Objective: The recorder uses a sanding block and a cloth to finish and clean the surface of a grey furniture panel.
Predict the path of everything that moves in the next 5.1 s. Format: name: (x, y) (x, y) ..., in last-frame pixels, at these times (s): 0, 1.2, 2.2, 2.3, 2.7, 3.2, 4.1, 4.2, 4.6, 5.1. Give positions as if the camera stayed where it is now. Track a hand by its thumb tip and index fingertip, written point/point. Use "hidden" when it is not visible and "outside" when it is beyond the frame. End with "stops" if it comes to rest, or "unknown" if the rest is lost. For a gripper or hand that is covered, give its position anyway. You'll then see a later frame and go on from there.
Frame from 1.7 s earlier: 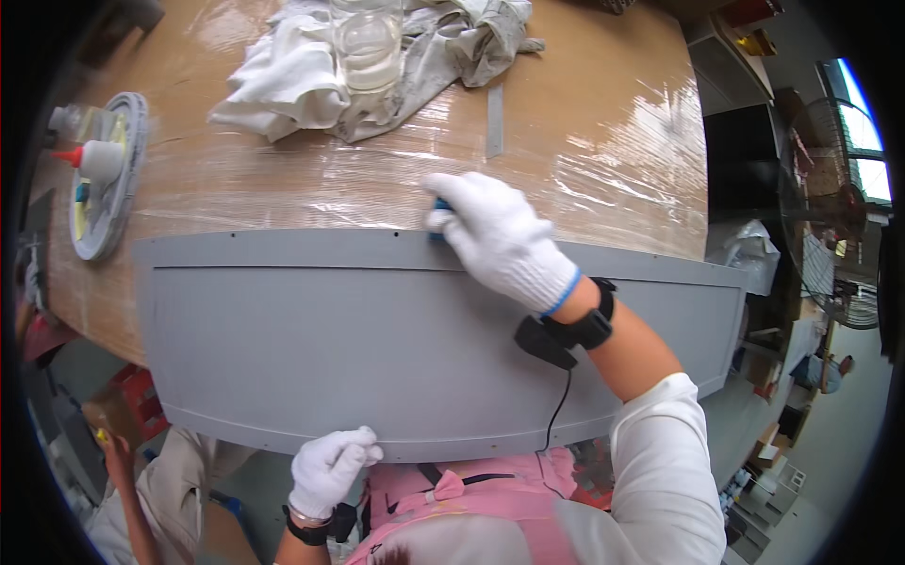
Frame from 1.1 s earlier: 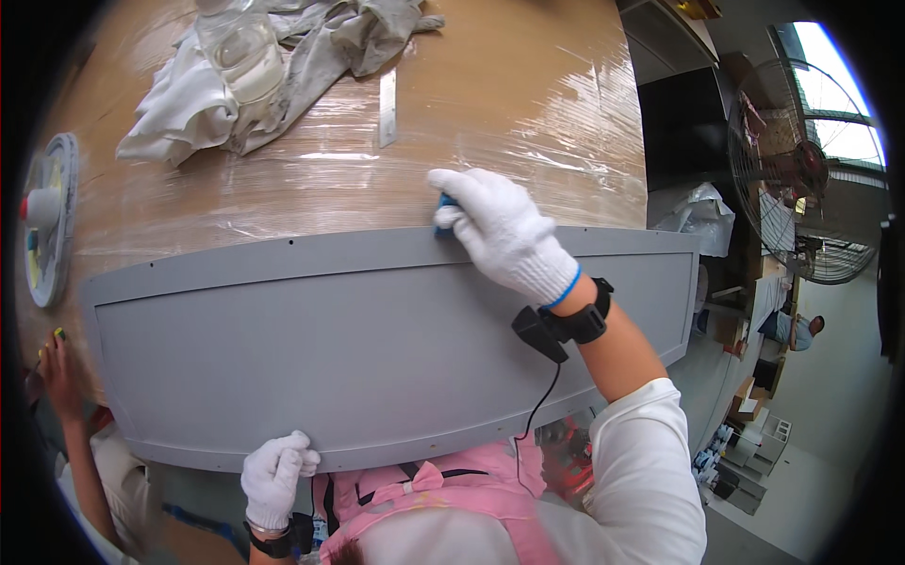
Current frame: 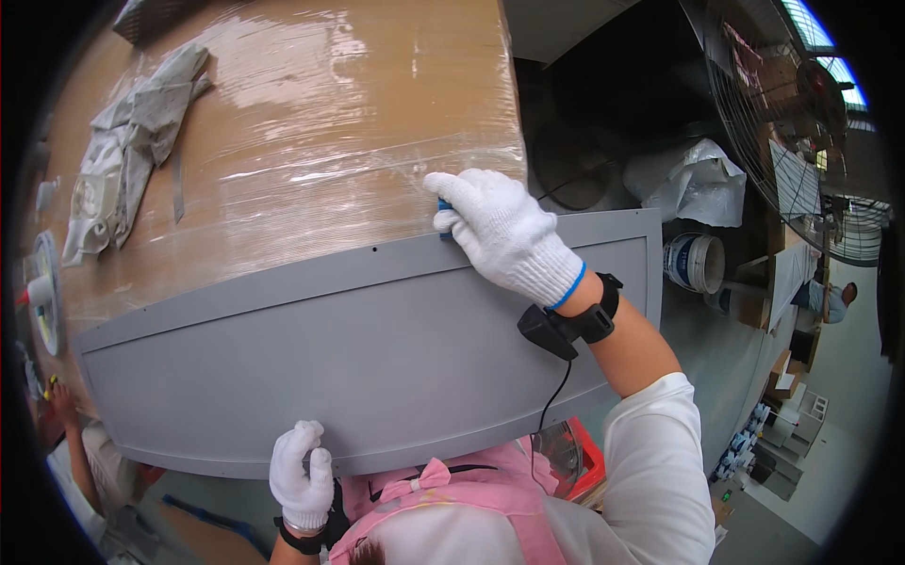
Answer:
blue sanding block: (444, 218) (641, 199) (660, 198) (656, 200) (663, 279) (645, 373) (655, 373) stops
left hand: (321, 450)/(310, 427) (383, 435)/(360, 399) (382, 433)/(359, 399) (381, 433)/(358, 399) (379, 429)/(361, 394) (364, 419)/(344, 385) (341, 415)/(330, 383) (342, 416)/(330, 382) (357, 418)/(339, 384) (361, 420)/(347, 386)
right hand: (461, 211)/(449, 187) (657, 190)/(640, 181) (668, 194)/(668, 179) (665, 196)/(663, 183) (669, 278)/(671, 260) (653, 374)/(653, 358) (657, 375)/(663, 362) (660, 376)/(671, 361) (652, 380)/(667, 364) (652, 378)/(671, 363)

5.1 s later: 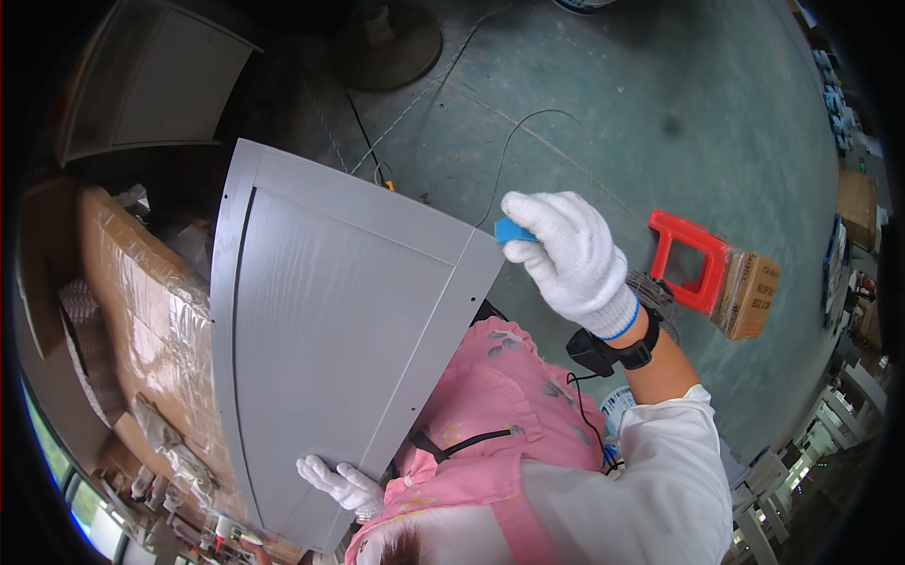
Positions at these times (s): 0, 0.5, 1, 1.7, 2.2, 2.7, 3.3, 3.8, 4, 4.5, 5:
blue sanding block: (513, 232) (514, 235) (524, 224) (547, 244) (517, 232) (506, 298) (480, 346) (457, 382) (405, 455) (396, 475) (380, 494)
left hand: (341, 467)/(311, 457) (340, 467)/(310, 459) (341, 467)/(310, 458) (342, 468)/(312, 460) (347, 467)/(317, 462) (338, 466)/(307, 456) (356, 470)/(334, 452) (365, 494)/(352, 481) (375, 508)/(361, 498) (403, 539)/(388, 534) (398, 545)/(385, 540)
right hand: (515, 249)/(512, 206) (515, 253)/(512, 211) (525, 229)/(526, 189) (549, 247)/(553, 210) (542, 222)/(524, 207) (503, 312)/(512, 280) (476, 356)/(499, 331) (451, 389)/(471, 373) (410, 455)/(414, 444) (393, 477)/(395, 474) (380, 495)/(381, 495)

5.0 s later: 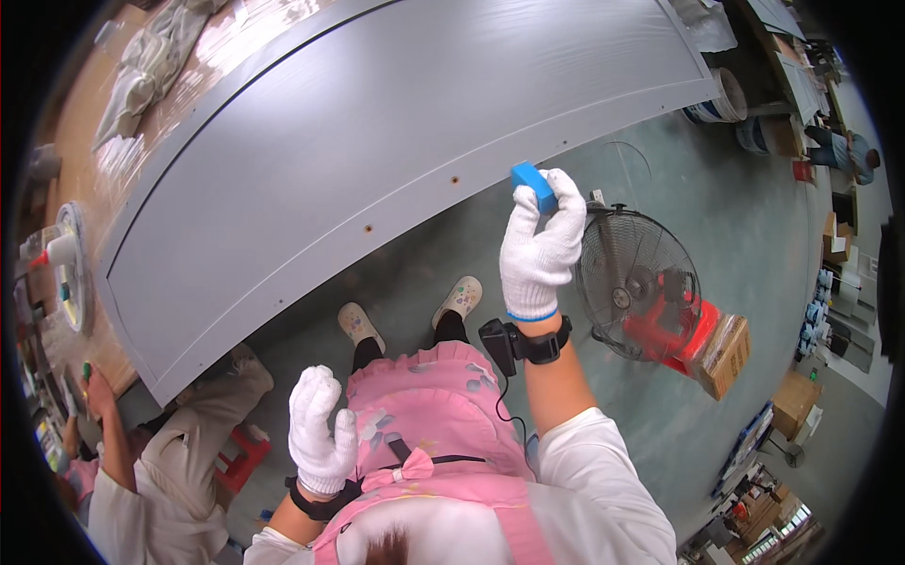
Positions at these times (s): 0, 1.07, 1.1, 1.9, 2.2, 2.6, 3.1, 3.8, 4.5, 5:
blue sanding block: (533, 185) (414, 250) (404, 256) (219, 377) (203, 384) (191, 394) (173, 405) (201, 372) (308, 216) (143, 274)
left hand: (344, 412)/(334, 383) (271, 445)/(256, 423) (272, 446)/(257, 425) (254, 473)/(238, 455) (230, 474)/(217, 457) (220, 475)/(205, 459) (210, 479)/(198, 463) (228, 466)/(214, 451) (205, 434)/(186, 420) (147, 367)/(136, 355)
right hand: (513, 198)/(536, 184) (407, 253)/(430, 242) (389, 263)/(410, 250) (223, 382)/(217, 370) (204, 388)/(201, 380) (190, 396)/(187, 392) (172, 413)/(174, 415) (201, 375)/(199, 372) (304, 211)/(317, 182) (136, 260)/(140, 259)

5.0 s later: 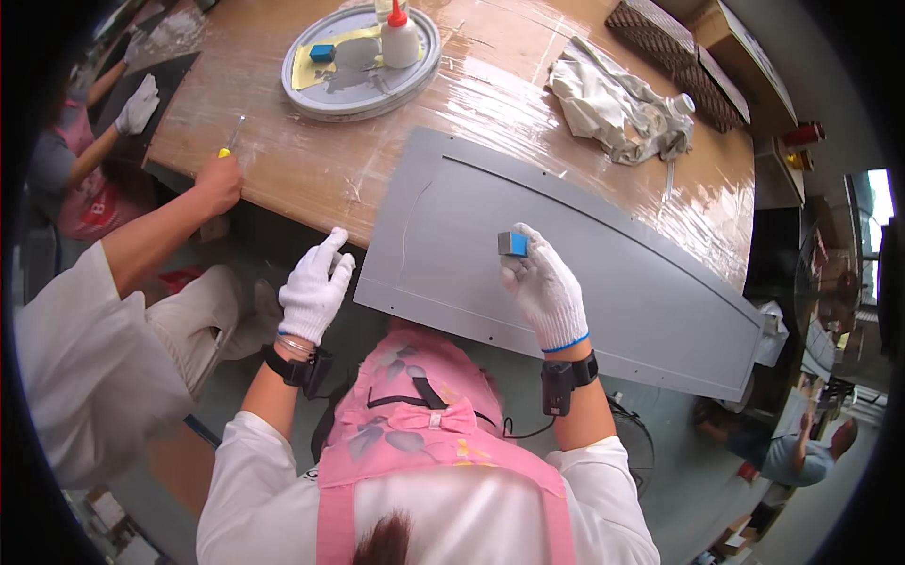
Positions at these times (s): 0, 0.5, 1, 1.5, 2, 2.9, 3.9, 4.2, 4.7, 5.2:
blue sanding block: (513, 244) (481, 196) (469, 166) (474, 157) (471, 160) (477, 158) (454, 156) (450, 175) (452, 169) (451, 167)
left hand: (348, 264)/(341, 235) (374, 260)/(371, 228) (372, 261)/(374, 233) stops
right hand: (538, 240)/(518, 228) (499, 184)/(488, 185) (472, 167)/(476, 154) (480, 159)/(477, 145) (476, 160)/(475, 145) (481, 162)/(480, 145) (463, 164)/(457, 140) (459, 181)/(452, 155) stops

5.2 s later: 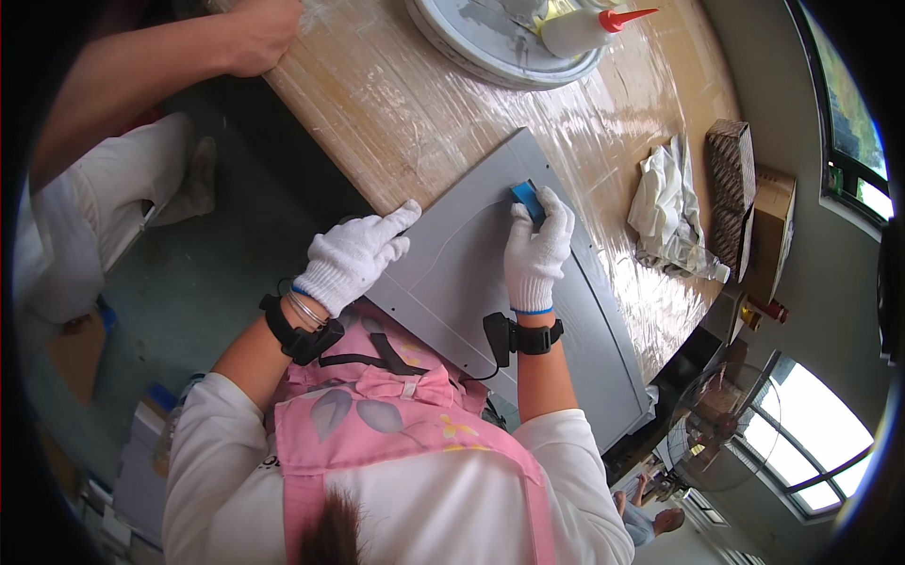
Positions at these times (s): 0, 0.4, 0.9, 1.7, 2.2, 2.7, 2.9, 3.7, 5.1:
blue sanding block: (527, 199) (517, 204) (492, 215) (470, 233) (443, 262) (417, 293) (433, 279) (472, 229) (348, 314)
stained greyish cloth: (683, 223) (683, 223) (683, 223) (683, 223) (683, 223) (683, 223) (683, 223) (683, 223) (656, 184)
left hand: (398, 243)/(408, 208) (396, 242)/(406, 208) (396, 242)/(406, 207) (392, 243)/(399, 212) (373, 257)/(379, 228) (371, 258)/(375, 233) (371, 260)/(374, 235) (341, 249)/(345, 219) (368, 332)/(343, 302)
right hand: (524, 210)/(544, 192) (511, 214)/(532, 195) (489, 223)/(510, 203) (469, 245)/(488, 220) (442, 278)/(457, 249) (415, 310)/(429, 282) (428, 293)/(444, 268) (479, 244)/(479, 228) (685, 226)/(682, 226)

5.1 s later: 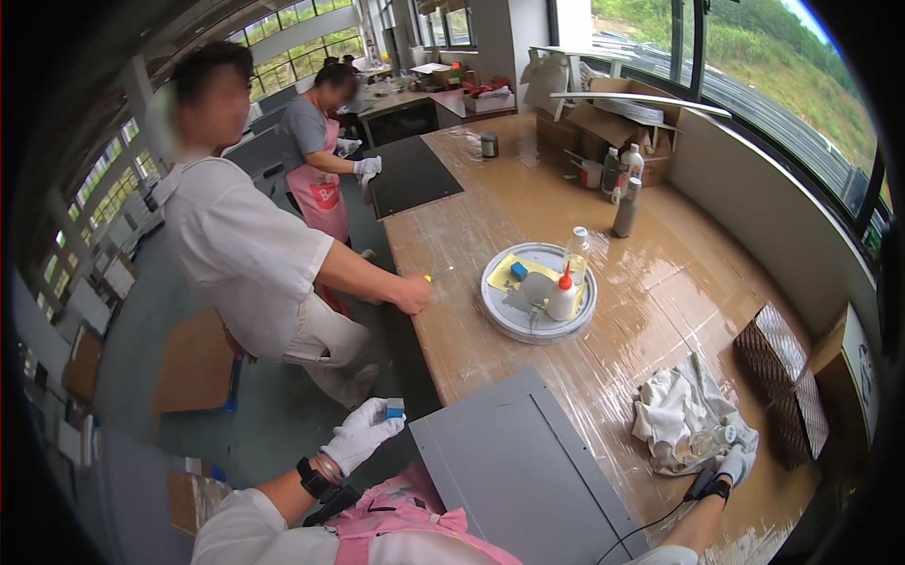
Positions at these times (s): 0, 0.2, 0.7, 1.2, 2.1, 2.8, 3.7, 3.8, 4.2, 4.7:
blue sanding block: (394, 410) (395, 404) (407, 377) (408, 387) (441, 401) stops
stained greyish cloth: (714, 421) (760, 425) outside (513, 517) (473, 461) (486, 465) (488, 461) (499, 464) (473, 462) (463, 465)
left hand: (398, 422)/(396, 407) (399, 417)/(398, 404) (411, 390)/(413, 377) (411, 399)/(414, 387) (440, 407)/(436, 393) stops
right hand: (740, 441)/(741, 446) (778, 460)/(775, 455) unknown

